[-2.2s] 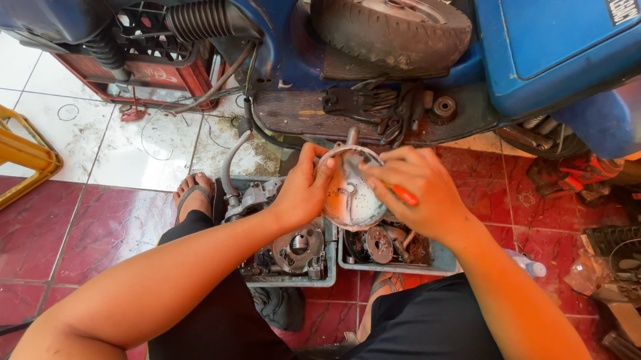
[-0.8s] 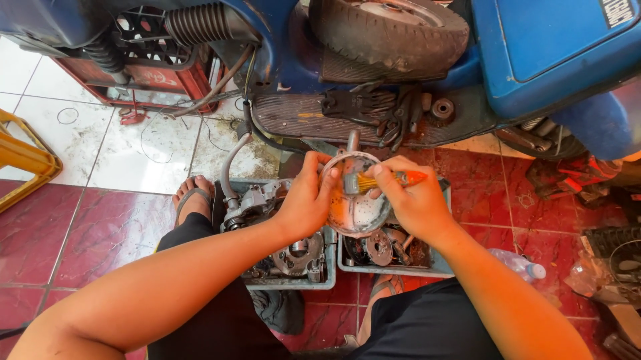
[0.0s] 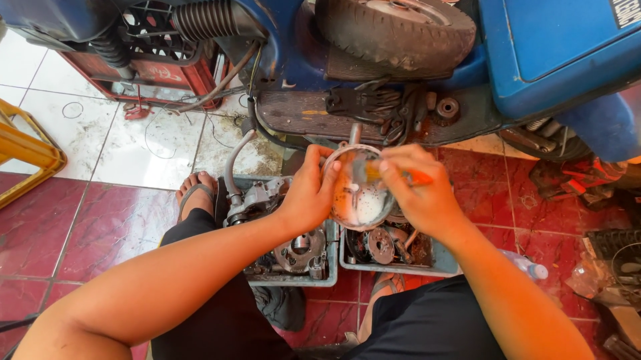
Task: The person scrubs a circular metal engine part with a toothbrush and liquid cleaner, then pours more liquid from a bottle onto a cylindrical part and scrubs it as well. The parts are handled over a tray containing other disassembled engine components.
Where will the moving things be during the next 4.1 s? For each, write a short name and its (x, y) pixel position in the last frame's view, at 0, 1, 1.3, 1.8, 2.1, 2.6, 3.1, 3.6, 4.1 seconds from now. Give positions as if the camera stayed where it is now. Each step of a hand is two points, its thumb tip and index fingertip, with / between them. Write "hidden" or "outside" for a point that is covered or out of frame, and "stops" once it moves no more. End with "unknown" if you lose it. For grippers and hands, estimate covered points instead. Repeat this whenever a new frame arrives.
orange-handled brush: (392, 173) (396, 168) (397, 179) (411, 163) (407, 162) (385, 191) (389, 199) (393, 187) (392, 183)
left hand: (337, 161)/(336, 158) (335, 165)/(334, 162) (328, 158)/(327, 155) (330, 159)/(329, 154) (328, 154)/(326, 148) (335, 162)/(332, 158) (340, 164)/(336, 159) stops
right hand: (384, 165)/(377, 179) (391, 162)/(385, 174) (384, 173)/(382, 180) (408, 145)/(395, 161) (400, 156)/(399, 165) (371, 190)/(372, 194) (377, 193)/(372, 204) (381, 184)/(385, 193) (383, 178)/(389, 185)

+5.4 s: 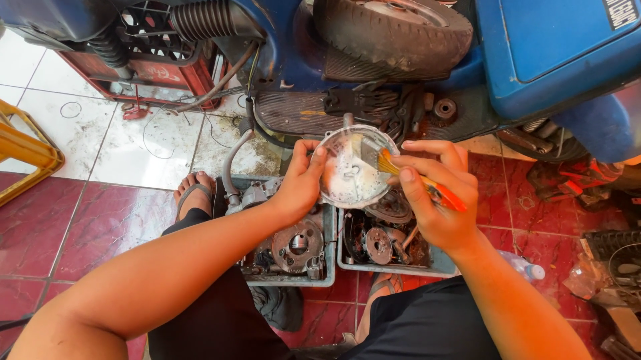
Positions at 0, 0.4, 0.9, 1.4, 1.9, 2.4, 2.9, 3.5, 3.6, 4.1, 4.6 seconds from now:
round metal engine cover with spout: (357, 167) (363, 187) (363, 196) (358, 186) (351, 183) (347, 176) (347, 183) (347, 183) (343, 177) (344, 175) (349, 181)
orange-handled brush: (413, 177) (391, 179) (388, 187) (380, 188) (394, 179) (395, 179) (380, 199) (378, 186) (382, 193) (381, 191) (383, 202)
left hand: (319, 148)/(326, 150) (332, 158)/(339, 161) (338, 161)/(346, 166) (337, 163)/(336, 163) (329, 162)/(327, 158) (326, 157)/(324, 153) (330, 160)/(328, 155) (329, 160)/(327, 158) (324, 154)/(322, 150) (322, 153)/(322, 148) (329, 160)/(330, 155)
right hand: (403, 170)/(394, 161) (383, 172)/(376, 173) (373, 186)/(366, 183) (369, 189)/(362, 185) (382, 176)/(385, 176) (382, 176)/(384, 176) (367, 200)/(366, 201) (367, 181)/(365, 171) (368, 188)/(366, 187) (368, 191)/(367, 191) (367, 199)/(360, 205)

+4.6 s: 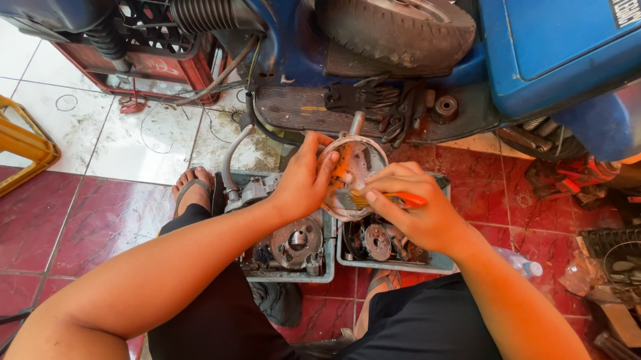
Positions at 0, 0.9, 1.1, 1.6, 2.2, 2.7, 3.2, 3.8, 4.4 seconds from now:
orange-handled brush: (387, 198) (392, 184) (388, 183) (396, 172) (376, 204) (388, 185) (381, 192) (390, 182) (390, 183)
right hand: (371, 195)/(364, 200) (379, 179)/(381, 179) (376, 178)/(376, 174) (385, 172)/(374, 162) (363, 207)/(352, 204) (378, 184)/(375, 182) (371, 190)/(368, 195) (375, 181)/(376, 178) (378, 179)/(378, 177)

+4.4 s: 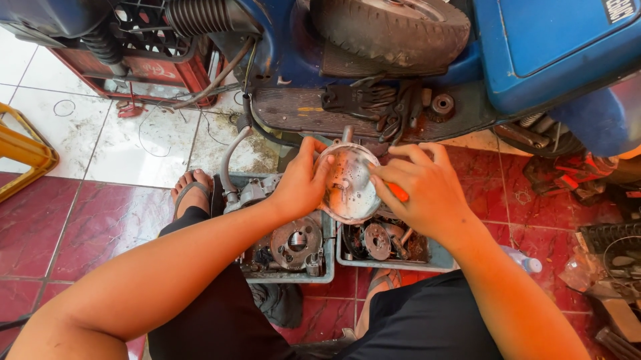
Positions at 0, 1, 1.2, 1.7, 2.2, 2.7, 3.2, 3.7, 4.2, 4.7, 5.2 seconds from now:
round metal engine cover with spout: (349, 183) (345, 180) (344, 175) (346, 179) (350, 184) (352, 191) (355, 186) (363, 202) (363, 195) (359, 193) (357, 191)
orange-handled brush: (387, 182) (386, 178) (382, 179) (385, 182) (385, 190) (388, 192) (377, 204) (396, 180) (395, 183) (377, 204) (400, 177)
left hand: (328, 157)/(324, 155) (329, 156)/(326, 151) (324, 153)/(323, 149) (329, 156)/(326, 150) (338, 157)/(335, 151) (340, 162)/(339, 155) (335, 155)/(338, 153) (342, 164)/(348, 167) (344, 158)/(350, 160) (335, 159)/(338, 159) (339, 166)/(334, 162)
right hand: (374, 178)/(374, 176) (372, 181)/(372, 179) (370, 177)/(369, 168) (373, 179)/(373, 183) (372, 186)/(374, 189) (374, 188)/(378, 196) (362, 201)/(362, 211) (376, 177)/(372, 178) (382, 180)/(380, 178) (366, 204)/(355, 206) (380, 173)/(383, 176)

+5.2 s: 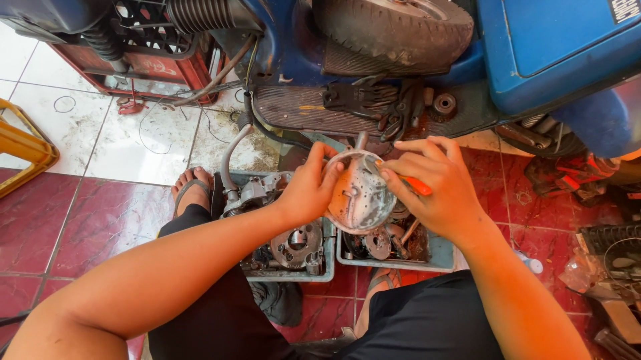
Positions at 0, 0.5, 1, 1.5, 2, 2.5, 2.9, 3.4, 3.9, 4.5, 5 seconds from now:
round metal engine cover with spout: (359, 191) (348, 178) (350, 180) (344, 178) (345, 182) (349, 183) (353, 185) (349, 187) (347, 187) (339, 180) (337, 176)
orange-handled brush: (402, 177) (369, 206) (375, 199) (380, 177) (383, 176) (381, 177) (414, 167) (419, 154) (409, 160) (429, 139) (424, 134)
left hand: (340, 165)/(335, 161) (330, 157)/(327, 150) (333, 158)/(331, 149) (332, 163)/(335, 152) (331, 157)/(329, 150) (337, 159)/(334, 153) (339, 162)/(339, 153) (331, 167)/(340, 154) (330, 170)/(339, 156) (326, 150)/(329, 143) (319, 146)/(319, 139)
right hand: (382, 173)/(385, 176) (357, 205)/(359, 208) (364, 201)/(367, 200) (370, 175)/(372, 173) (371, 177)/(369, 171) (368, 178)/(366, 168) (407, 161)/(401, 163) (418, 150)/(410, 150) (402, 158)/(396, 158) (435, 131)/(421, 131) (418, 136)/(405, 129)

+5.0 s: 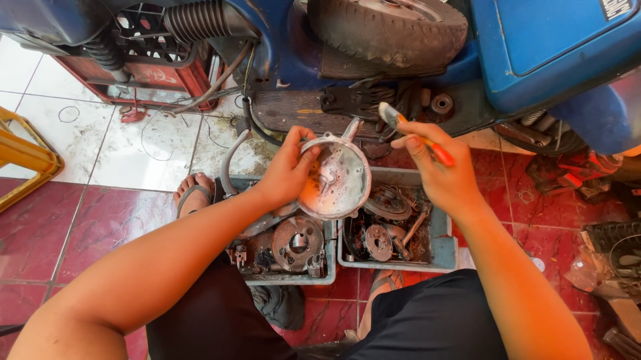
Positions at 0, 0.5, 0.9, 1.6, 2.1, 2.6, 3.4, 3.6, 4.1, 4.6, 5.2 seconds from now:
round metal engine cover with spout: (333, 178) (345, 167) (354, 157) (350, 156) (348, 177) (339, 174) (334, 155) (335, 156) (331, 151) (336, 155) (331, 152)
orange-handled brush: (416, 134) (386, 153) (395, 133) (391, 130) (385, 148) (393, 137) (373, 185) (372, 186) (369, 184) (385, 181) (368, 192)
left hand: (314, 149)/(315, 141) (320, 149)/(319, 140) (328, 157)/(331, 142) (321, 161)/(331, 145) (337, 187)/(346, 141) (322, 161)/(359, 140) (322, 153)/(330, 121) (319, 163)/(328, 134) (323, 164)/(323, 130) (320, 166)/(318, 136) (319, 159)/(320, 129)
right hand: (409, 137)/(397, 130) (371, 165)/(370, 155) (390, 150)/(384, 144) (386, 149)/(382, 143) (381, 163)/(373, 155) (376, 158)/(377, 144) (372, 192)/(359, 189) (362, 188)/(359, 183) (358, 186)/(361, 184) (373, 176)/(371, 176) (356, 193)/(358, 194)

